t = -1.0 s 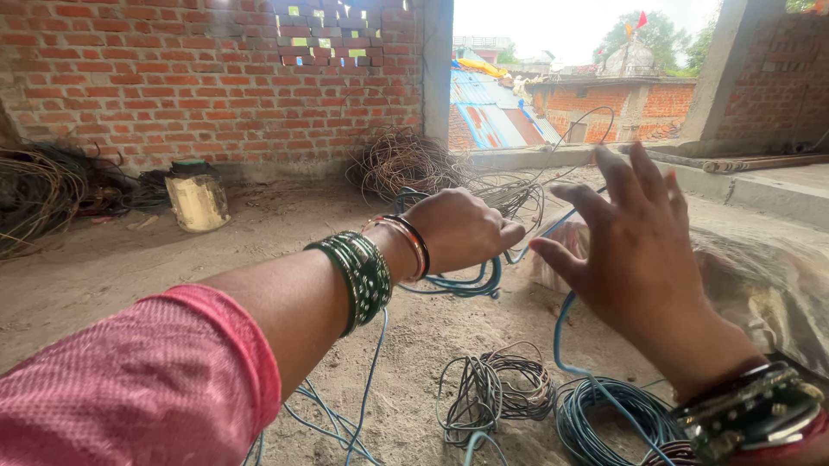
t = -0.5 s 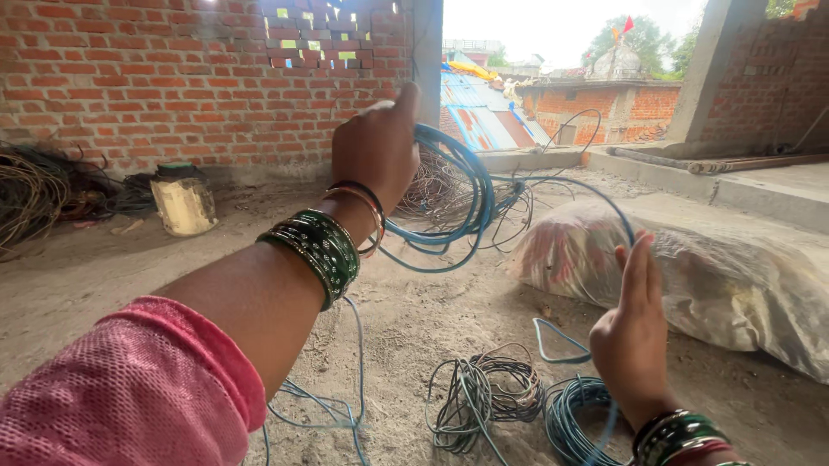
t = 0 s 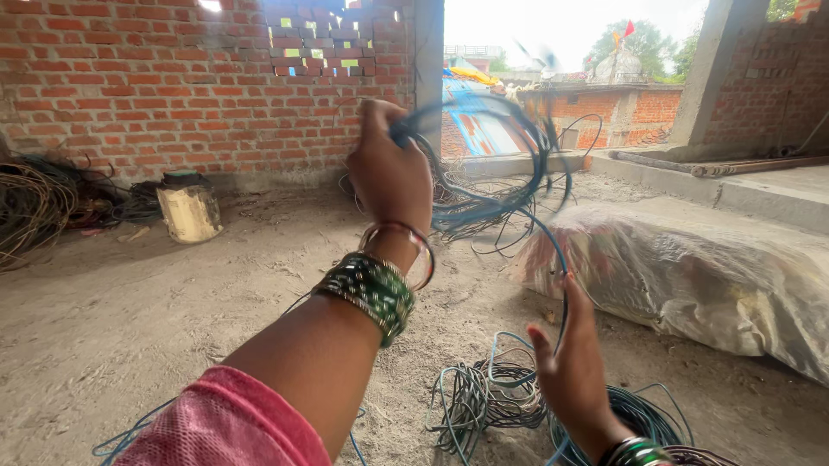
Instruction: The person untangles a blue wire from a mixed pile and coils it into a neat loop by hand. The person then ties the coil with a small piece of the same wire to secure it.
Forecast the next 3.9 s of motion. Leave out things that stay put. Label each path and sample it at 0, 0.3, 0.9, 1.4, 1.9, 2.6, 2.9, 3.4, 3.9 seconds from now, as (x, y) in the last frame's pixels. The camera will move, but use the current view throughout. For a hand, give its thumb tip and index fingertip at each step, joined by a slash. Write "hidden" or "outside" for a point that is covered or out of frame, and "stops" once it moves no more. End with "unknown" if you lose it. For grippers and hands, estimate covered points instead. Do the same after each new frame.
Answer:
blue wire coil: (486, 166) (526, 261) (487, 306) (487, 274) (530, 258) (539, 284) (544, 322) (519, 312) (492, 299)
left hand: (395, 127)/(401, 115) (474, 190)/(477, 175) (495, 240)/(507, 233) (482, 184)/(491, 179) (476, 199)/(469, 177) (491, 229)/(496, 209) (529, 263)/(565, 236) (475, 270)/(483, 254) (460, 265)/(454, 258)
right hand: (529, 330)/(566, 279) (633, 247)/(621, 230) (654, 244)/(618, 298) (514, 298)/(554, 262) (557, 255)/(619, 232) (561, 275)/(554, 282) (553, 296)/(561, 301) (508, 311)/(546, 250) (524, 328)/(565, 267)

